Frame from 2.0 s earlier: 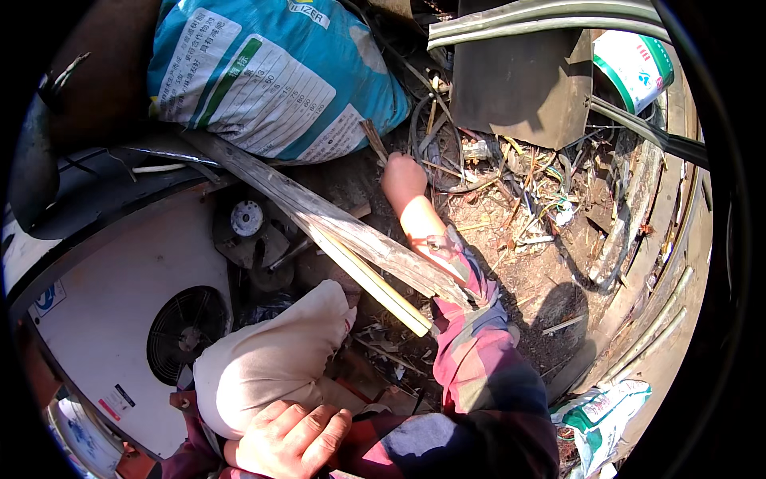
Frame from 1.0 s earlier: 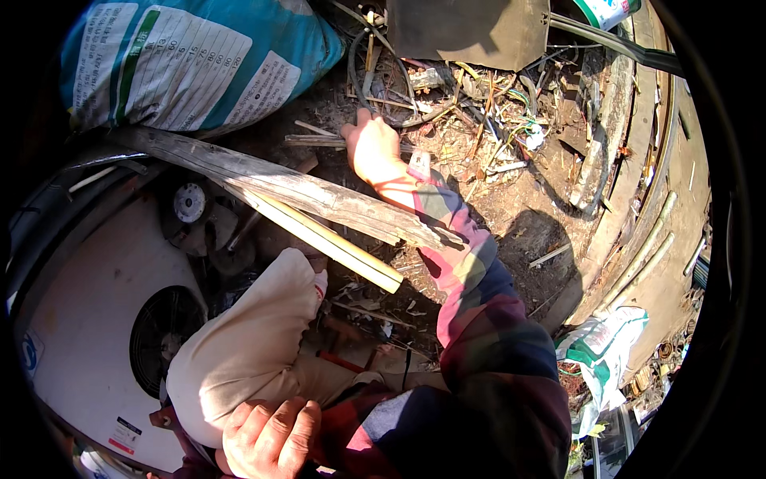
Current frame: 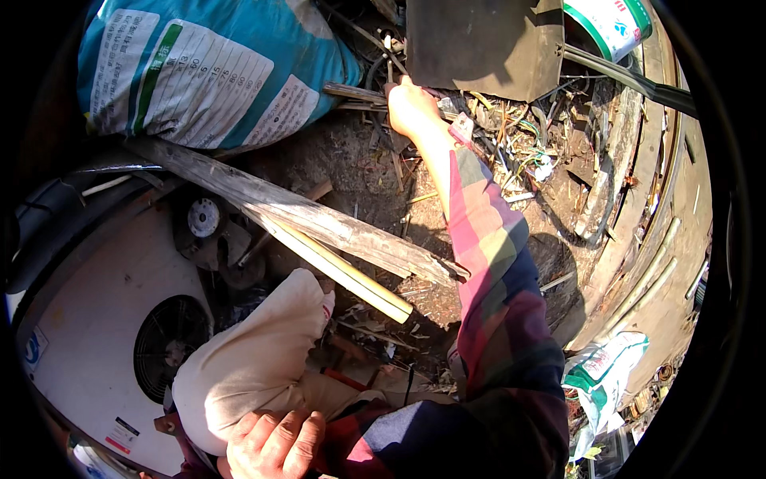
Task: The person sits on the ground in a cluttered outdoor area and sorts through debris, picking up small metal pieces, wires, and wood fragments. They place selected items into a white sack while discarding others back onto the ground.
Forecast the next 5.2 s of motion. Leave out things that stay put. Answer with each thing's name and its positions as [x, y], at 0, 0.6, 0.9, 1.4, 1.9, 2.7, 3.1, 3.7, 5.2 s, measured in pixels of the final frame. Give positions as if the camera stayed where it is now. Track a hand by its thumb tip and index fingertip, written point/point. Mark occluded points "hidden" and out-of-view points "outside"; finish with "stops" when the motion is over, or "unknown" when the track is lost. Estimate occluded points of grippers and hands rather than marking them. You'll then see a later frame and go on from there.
bundle of wooden sticks: [373, 98] [403, 140] [510, 178] [584, 403] outside [202, 398] [231, 372] [235, 386] hidden
black plastic bag: hidden hidden hidden hidden [233, 393] [233, 393] [233, 393] [226, 373] [232, 444]
left hand: [309, 431]/[313, 417] [296, 443]/[302, 439] [313, 472]/[321, 472] outside [246, 407]/[232, 395] [275, 430]/[264, 420] [251, 416]/[251, 414] [201, 387]/[202, 380] [197, 437]/[180, 434]
right hand: [401, 105]/[396, 97] [415, 163]/[425, 149] [489, 185]/[512, 180] [618, 417]/[616, 406] outside [219, 405]/[207, 398] [246, 380]/[233, 369] [247, 388]/[236, 384] outside/[549, 465]

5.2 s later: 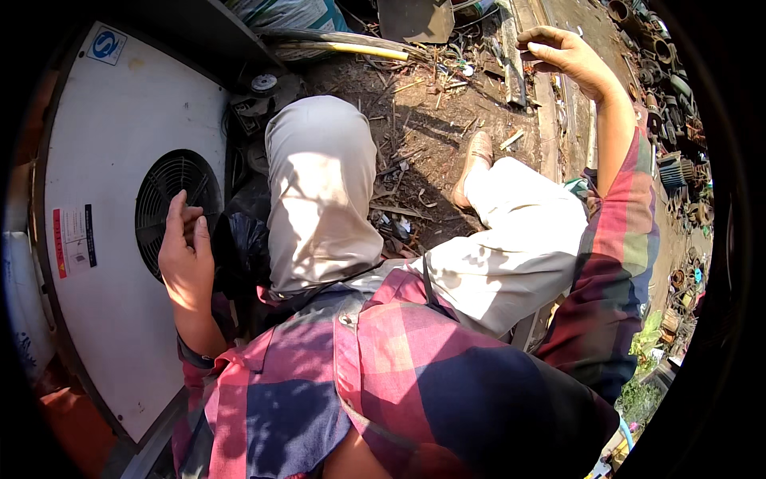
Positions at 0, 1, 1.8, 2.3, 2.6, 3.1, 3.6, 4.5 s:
curved thin copper wire: hidden hidden [432, 97] [499, 106] [563, 175] [582, 260] hidden hidden
left hand: [199, 219]/[184, 192] [402, 90]/[408, 78] [392, 102]/[402, 82] [392, 136]/[412, 111] [393, 166]/[416, 137] [384, 154]/[406, 129] [403, 162]/[423, 135] [388, 99]/[387, 89]
right hand: [531, 46]/[521, 40] [420, 78]/[430, 66] [437, 94]/[441, 96] [505, 113]/[507, 117] [564, 179]/[563, 183] [578, 273]/[576, 276] [595, 251]/[596, 250] [408, 60]/[404, 58]

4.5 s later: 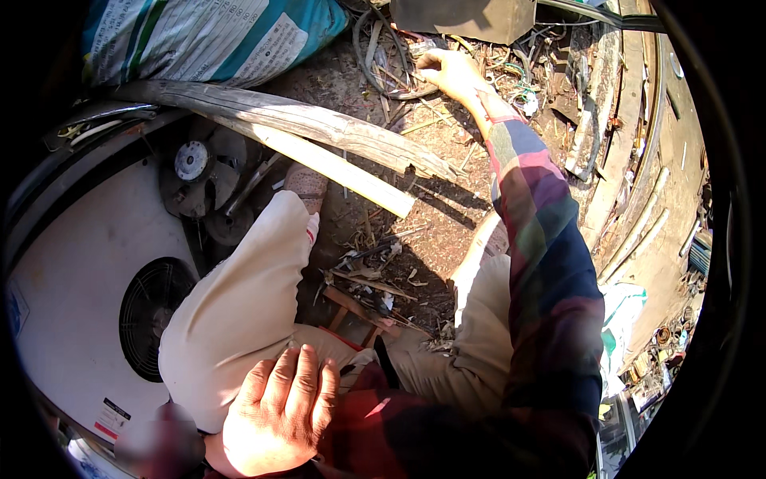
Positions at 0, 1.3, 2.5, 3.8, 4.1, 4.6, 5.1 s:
small bunch of copper wire scraps: hidden [408, 33] hidden [428, 134] [417, 125] [401, 112] [386, 100]
left hand: [321, 413]/[326, 365] [309, 379]/[312, 323] [297, 372]/[302, 317] [294, 365]/[299, 310] [298, 367]/[303, 313] [289, 362]/[292, 309] [285, 364]/[289, 311]
right hand: [425, 73]/[420, 65] [404, 59]/[402, 50] [372, 104]/[374, 93] [424, 153]/[422, 151] [376, 98]/[372, 90] [370, 109]/[364, 97] [389, 104]/[387, 89]

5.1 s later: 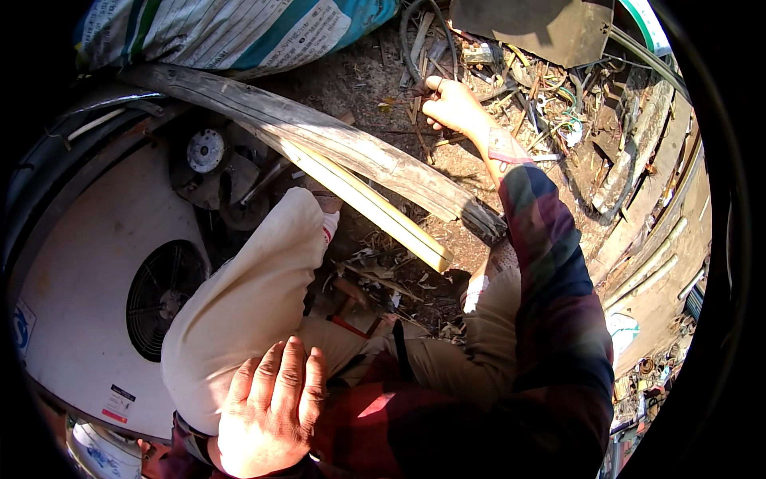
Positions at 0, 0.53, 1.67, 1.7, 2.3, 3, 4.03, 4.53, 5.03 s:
small bunch of copper wire scraps: [423, 101] hidden [422, 105] [432, 111] [596, 357] [537, 389] hidden hidden hidden
left hand: [306, 395]/[313, 351] [308, 394]/[317, 353] [301, 400]/[305, 360] [300, 401]/[304, 363] [311, 435]/[332, 429] [330, 403]/[349, 397] [344, 386]/[362, 369] unknown
right hand: [426, 107]/[424, 88] [408, 102]/[410, 92] [414, 113]/[415, 115] [418, 121]/[418, 125] [606, 354]/[605, 345] [534, 391]/[534, 389] [565, 375]/[572, 370] [519, 392]/[528, 388] [544, 401]/[551, 394]

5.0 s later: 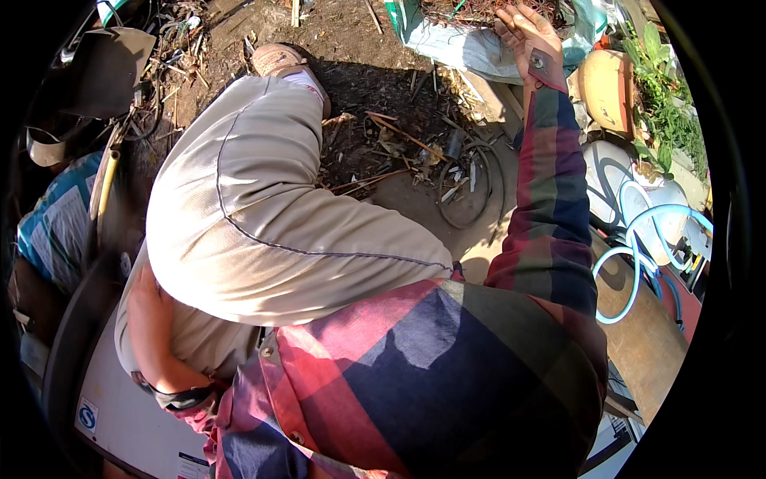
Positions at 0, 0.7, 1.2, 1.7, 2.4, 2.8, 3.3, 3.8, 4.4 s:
short copper wire pieces: hidden hidden hidden hidden [157, 100] [142, 85] [179, 97] [176, 96] hidden
right hand: [527, 20]/[521, 10] [438, 174]/[438, 165] unknown

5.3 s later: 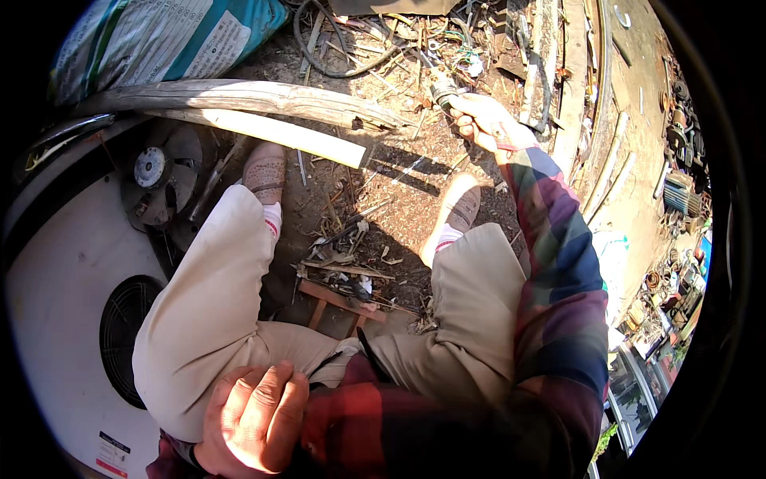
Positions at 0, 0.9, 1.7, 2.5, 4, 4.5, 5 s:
short copper wire pieces: hidden hidden hidden hidden [458, 366] [582, 360] [556, 325]
rusty cylindrical metal part: [446, 97] [459, 441] [101, 250] [134, 170] hidden hidden hidden
left hand: [297, 410]/[299, 383] outside [99, 260]/[102, 245] [127, 206]/[123, 198] [393, 357]/[381, 339] [393, 357]/[394, 319] [355, 416]/[387, 402]
right hand: [453, 100]/[452, 103] [479, 446]/[498, 431] [644, 342]/[639, 304] [630, 348]/[636, 313] [480, 395]/[463, 359] [585, 375]/[575, 351] [562, 336]/[560, 328]

